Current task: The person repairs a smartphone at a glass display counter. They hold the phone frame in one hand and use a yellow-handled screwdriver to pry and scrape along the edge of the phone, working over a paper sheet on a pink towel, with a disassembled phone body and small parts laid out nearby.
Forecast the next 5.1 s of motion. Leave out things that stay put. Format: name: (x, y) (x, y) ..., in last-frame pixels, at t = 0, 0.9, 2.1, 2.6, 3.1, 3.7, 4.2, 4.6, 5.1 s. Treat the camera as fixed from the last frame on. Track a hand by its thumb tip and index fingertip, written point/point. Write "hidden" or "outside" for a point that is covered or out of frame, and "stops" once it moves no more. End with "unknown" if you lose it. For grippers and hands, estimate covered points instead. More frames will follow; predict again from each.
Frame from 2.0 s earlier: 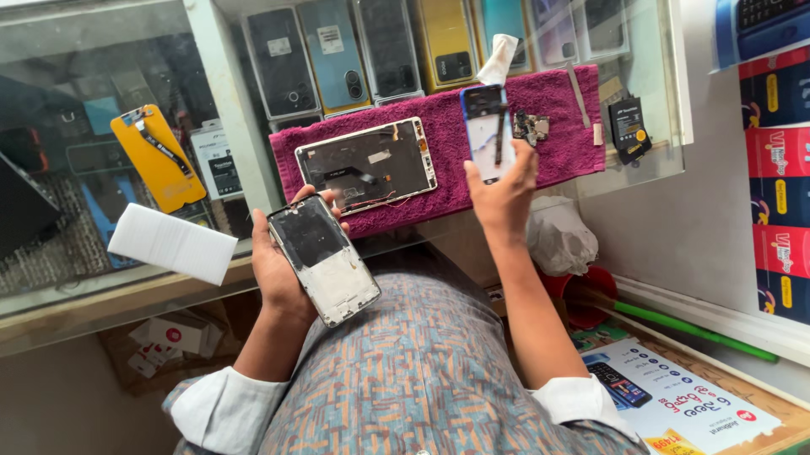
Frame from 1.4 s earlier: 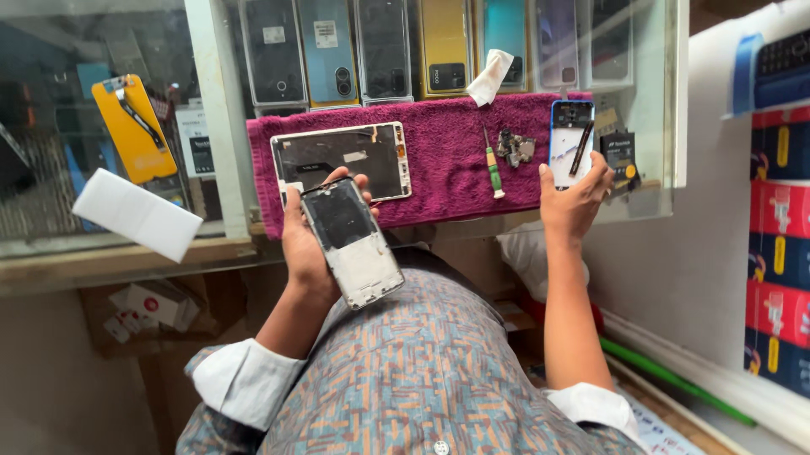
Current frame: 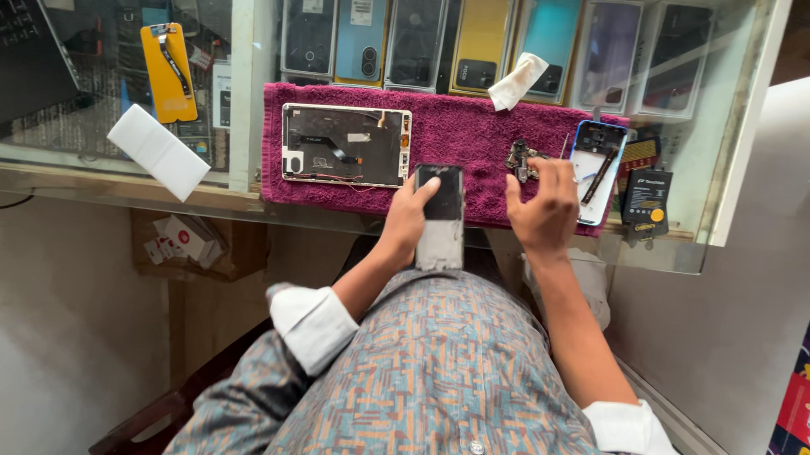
black and silver phone frame: (439, 217) (466, 165) (486, 158) (486, 149) (485, 149) (482, 157) (457, 159) stops
white paper sheet: (158, 152) (158, 152) (158, 152) (171, 147) (289, 146) (447, 147) (472, 151) stops
yellow replacement screen with flex cable: (168, 72) (168, 72) (168, 72) (168, 72) (168, 72) (168, 72) (168, 72) (180, 65) (200, 67)
left hand: (435, 180)/(449, 179) (470, 143)/(446, 115) (384, 141)/(391, 124) (186, 145)/(167, 155) (313, 157)/(307, 115) (451, 169)/(445, 127) (399, 136)/(387, 103) (206, 78)/(143, 68) (226, 77)/(147, 59)
right hand: (513, 175)/(533, 163) (519, 137)/(535, 119) (512, 174)/(512, 158) (522, 169)/(526, 154) (518, 179)/(526, 164) (494, 179)/(501, 157) (479, 179)/(496, 155) (494, 184)/(501, 175) (495, 184)/(499, 177)

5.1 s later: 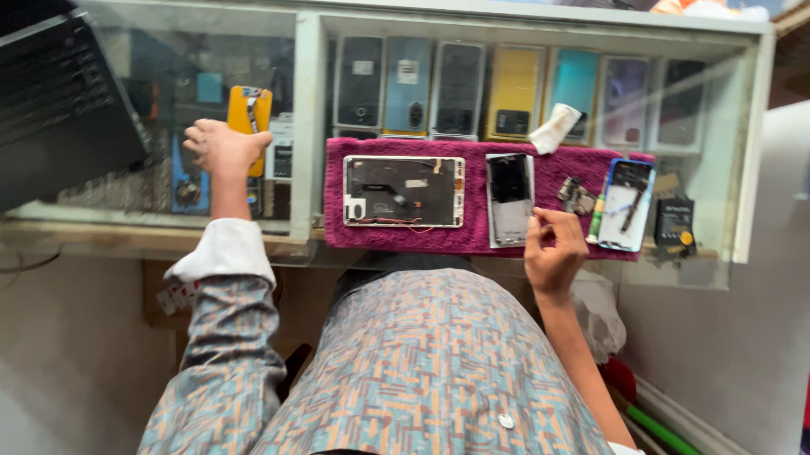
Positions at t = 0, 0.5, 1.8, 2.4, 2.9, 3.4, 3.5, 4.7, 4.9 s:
yellow replacement screen with flex cable: (251, 124) (310, 86) (491, 122) stops
crumpled white tissue: (554, 128) (554, 128) (553, 125) (580, 129) stops
left hand: (271, 132)/(198, 118) (323, 121)/(291, 68) (499, 251)/(505, 229) (502, 258)/(504, 239) (512, 207)/(543, 193) (438, 173)/(533, 185) (437, 183)/(529, 199) (466, 278)/(473, 260) (348, 219)/(344, 210)
right hand: (536, 218)/(539, 212) (539, 224)/(543, 219) (545, 135)/(552, 121) (603, 160)/(600, 159) (526, 286)/(530, 225) (529, 286)/(559, 204) (463, 315)/(498, 237) (552, 349)/(547, 322) (535, 319)/(527, 319)

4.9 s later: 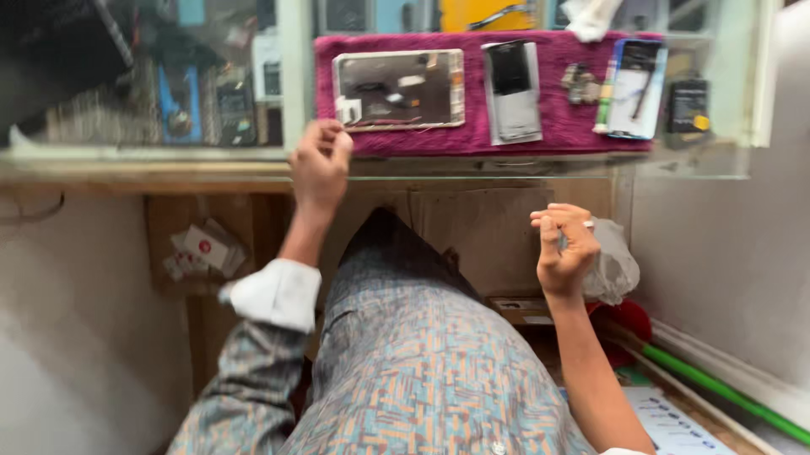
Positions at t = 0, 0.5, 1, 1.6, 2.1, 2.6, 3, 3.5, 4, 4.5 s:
pink towel: (478, 95) (478, 95) (478, 95) (348, 89) (299, 95) (294, 91) (279, 77) stops
black phone battery: (688, 106) (688, 106) (688, 106) (688, 106) (688, 106) (688, 106) (679, 95) (614, 115) (511, 122) (507, 121)
left hand: (343, 134)/(339, 127) (366, 99)/(343, 100) (358, 99)/(344, 101) (229, 107)/(214, 105) (193, 119)/(178, 112) (170, 114)/(153, 97) (196, 108)/(187, 96) (274, 115)/(272, 102) (304, 116)/(305, 107) (274, 134)/(274, 123)
right hand: (544, 216)/(535, 221) (474, 146)/(474, 152) (458, 120)/(457, 125) (464, 115)/(467, 122) (423, 107)/(426, 109) (517, 68)/(526, 50) (641, 97)/(685, 75) (594, 131)/(632, 112) (502, 133)/(538, 119) (499, 52)/outside

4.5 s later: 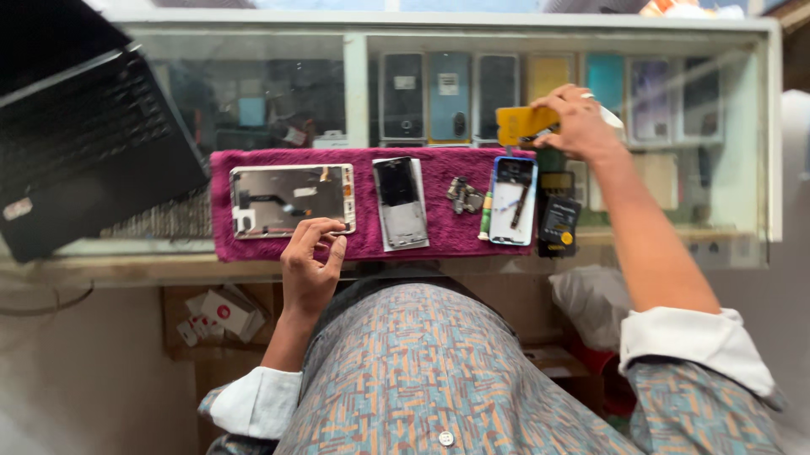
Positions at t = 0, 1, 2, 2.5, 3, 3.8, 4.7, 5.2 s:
yellow replacement screen with flex cable: (526, 124) (515, 105) (263, 122) (263, 122) (263, 122) hidden hidden hidden
left hand: (342, 237)/(343, 227) (267, 251)/(264, 244) (258, 273)/(267, 264) unknown
right hand: (534, 147)/(534, 104) (518, 126)/(515, 70) (320, 167)/(315, 142) (418, 247)/(423, 231) (432, 267)/(442, 247) (534, 454)/outside outside outside

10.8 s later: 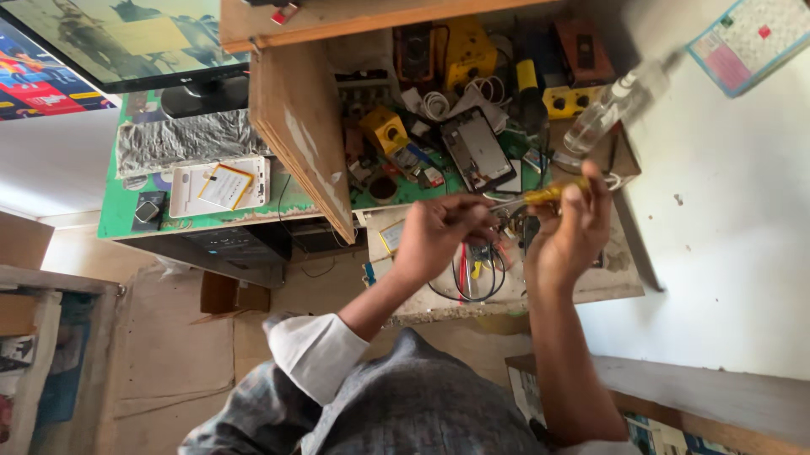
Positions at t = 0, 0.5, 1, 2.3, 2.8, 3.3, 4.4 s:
yellow-handled screwdriver: (547, 196) (476, 271) (495, 279) (360, 329) (147, 346) (31, 402) outside
right hand: (573, 187)/(588, 163) (485, 279)/(498, 269) (501, 287)/(508, 275) (341, 309)/(337, 329) (122, 363)/(134, 369) (8, 426)/(18, 431) outside

